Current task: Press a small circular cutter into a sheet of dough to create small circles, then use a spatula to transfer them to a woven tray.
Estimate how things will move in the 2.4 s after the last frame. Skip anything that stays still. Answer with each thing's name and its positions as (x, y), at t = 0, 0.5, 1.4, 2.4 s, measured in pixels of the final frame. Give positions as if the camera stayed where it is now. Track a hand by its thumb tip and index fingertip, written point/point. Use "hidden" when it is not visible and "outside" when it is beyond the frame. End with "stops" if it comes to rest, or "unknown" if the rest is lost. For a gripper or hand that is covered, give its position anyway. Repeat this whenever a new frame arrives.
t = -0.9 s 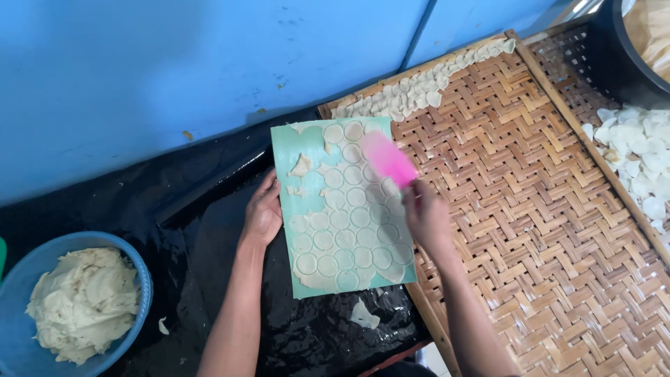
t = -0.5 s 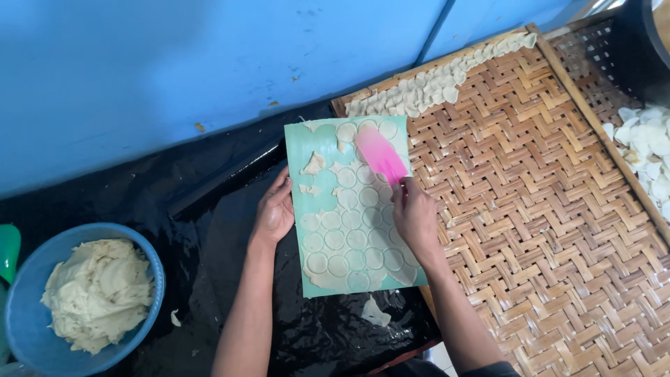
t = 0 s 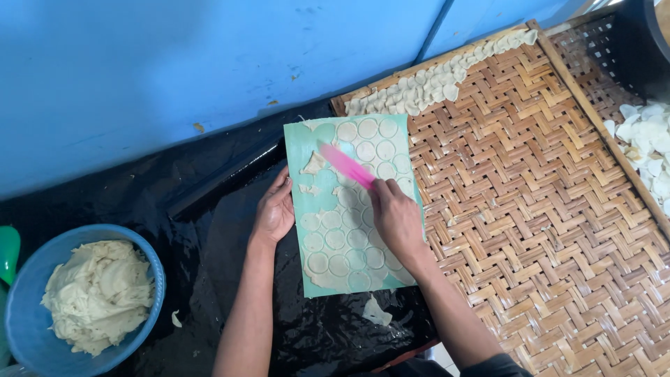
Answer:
pink plastic spatula: (350, 168) (384, 155) (380, 148) (356, 164)
right hand: (372, 191)/(375, 185) (396, 189)/(400, 180) (394, 173)/(398, 174) (376, 185)/(370, 195)

